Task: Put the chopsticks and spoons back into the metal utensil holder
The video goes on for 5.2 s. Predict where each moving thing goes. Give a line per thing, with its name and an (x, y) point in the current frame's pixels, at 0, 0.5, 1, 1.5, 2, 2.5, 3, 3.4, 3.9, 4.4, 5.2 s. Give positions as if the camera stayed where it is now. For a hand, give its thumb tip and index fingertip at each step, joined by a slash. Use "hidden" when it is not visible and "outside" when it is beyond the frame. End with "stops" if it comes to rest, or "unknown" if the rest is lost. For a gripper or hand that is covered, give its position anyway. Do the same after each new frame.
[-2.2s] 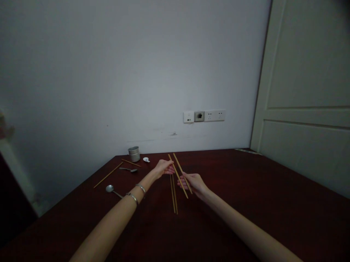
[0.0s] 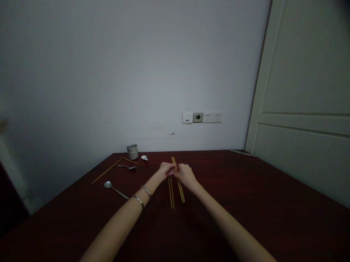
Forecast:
wooden chopstick: (178, 180) (178, 180) (177, 188) stops
wooden chopstick: (179, 180) (180, 180) (178, 188) stops
left hand: (177, 165)/(177, 166) (177, 167)/(177, 169) (157, 166)/(159, 169) (162, 170)/(162, 174) (171, 177)/(167, 176) (172, 177)/(169, 177) (173, 176)/(169, 175) (164, 168)/(161, 170) (118, 162)/(116, 164) (110, 169)/(106, 171) (109, 171)/(106, 173)
right hand: (176, 173)/(177, 172) (176, 175)/(178, 174) (176, 184)/(176, 179) (176, 182)/(176, 180) (175, 182)/(177, 181) (175, 183)/(176, 181) (175, 183)/(176, 181) (174, 176)/(174, 178) (156, 163)/(155, 163) (140, 159)/(140, 159) (134, 160)/(134, 160)

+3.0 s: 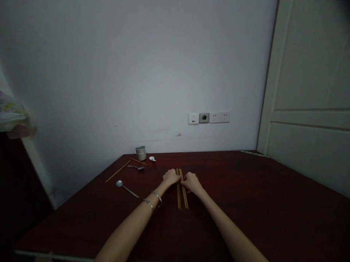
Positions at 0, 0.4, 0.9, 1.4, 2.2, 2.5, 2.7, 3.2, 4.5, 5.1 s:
wooden chopstick: (118, 170) (118, 170) (118, 170) (118, 171) (119, 172) (119, 171) (120, 170) (119, 163) (181, 154) (183, 158)
wooden chopstick: (138, 162) (138, 162) (138, 162) (138, 162) (137, 161) (137, 161) (137, 160) (142, 152) (187, 153) (184, 159)
left hand: (180, 176)/(176, 176) (171, 168)/(168, 171) (129, 163)/(126, 164) (121, 169)/(117, 171) (121, 171)/(118, 172) (120, 171)/(118, 172) (120, 171)/(118, 172) (121, 164)/(119, 166) (183, 152)/(183, 152) (185, 156)/(184, 156)
right hand: (182, 183)/(183, 182) (181, 176)/(181, 179) (164, 163)/(162, 164) (148, 160)/(148, 159) (143, 161)/(143, 161) (143, 161)/(142, 162) (143, 161)/(142, 161) (149, 156)/(149, 158) (186, 158)/(187, 160) (183, 163)/(184, 165)

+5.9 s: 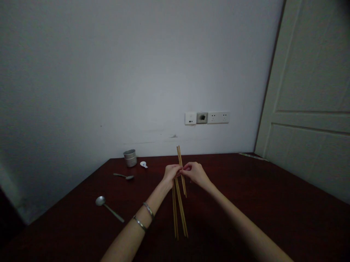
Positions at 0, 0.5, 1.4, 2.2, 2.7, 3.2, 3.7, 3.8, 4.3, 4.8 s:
wooden chopstick: (181, 171) (181, 172) (187, 199) (185, 203) stops
wooden chopstick: (183, 172) (183, 173) (189, 200) (187, 204) stops
left hand: (183, 167)/(183, 169) (183, 169)/(182, 171) (175, 183)/(172, 188) (175, 186)/(171, 192) (175, 187)/(171, 192) (175, 190)/(171, 194) (175, 191)/(171, 194) (176, 191)/(172, 194) (175, 191)/(172, 195) (174, 186)/(171, 193)
right hand: (181, 171)/(183, 171) (182, 173)/(183, 173) (187, 200)/(189, 193) (185, 203)/(187, 198) (184, 202)/(186, 200) (182, 195)/(184, 195) (178, 196)/(180, 191) (178, 196)/(180, 191) (178, 196)/(180, 192) (185, 185)/(189, 185)

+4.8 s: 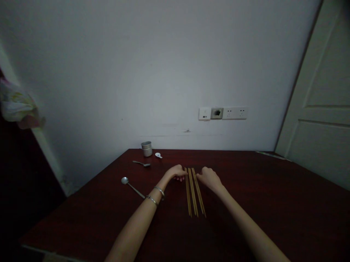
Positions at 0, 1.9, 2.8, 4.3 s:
long metal spoon: (132, 187) hidden (143, 171) (199, 167)
right hand: (198, 174)/(201, 175) (210, 177)/(210, 176) (210, 177)/(210, 174) (205, 156)/(203, 157)

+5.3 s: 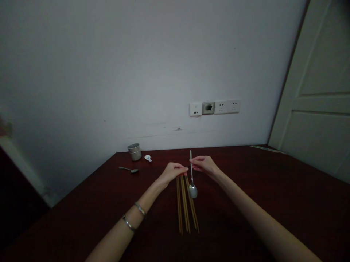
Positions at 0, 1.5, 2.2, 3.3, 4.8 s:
long metal spoon: (192, 175) (195, 190) stops
left hand: (188, 169)/(187, 173) (171, 166)/(170, 170) (168, 165)/(168, 170) (170, 168)/(170, 173) (133, 169)/(130, 170)
right hand: (189, 161)/(191, 163) (187, 180)/(191, 177) (188, 177)/(192, 178) (207, 171)/(206, 168) (207, 172)/(206, 169)

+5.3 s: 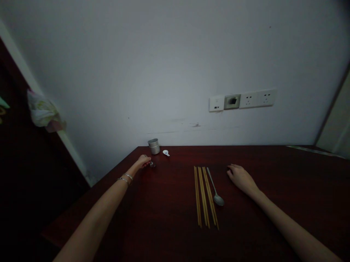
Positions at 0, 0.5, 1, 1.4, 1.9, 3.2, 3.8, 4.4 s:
short metal spoon: (149, 162) (170, 147) (217, 160) (218, 164) (218, 167) (218, 179) (218, 181) (218, 182)
left hand: (152, 159)/(149, 162) (171, 146)/(169, 151) (217, 157)/(213, 164) (219, 161)/(216, 169) (217, 165)/(215, 170) (188, 157)/(188, 161) stops

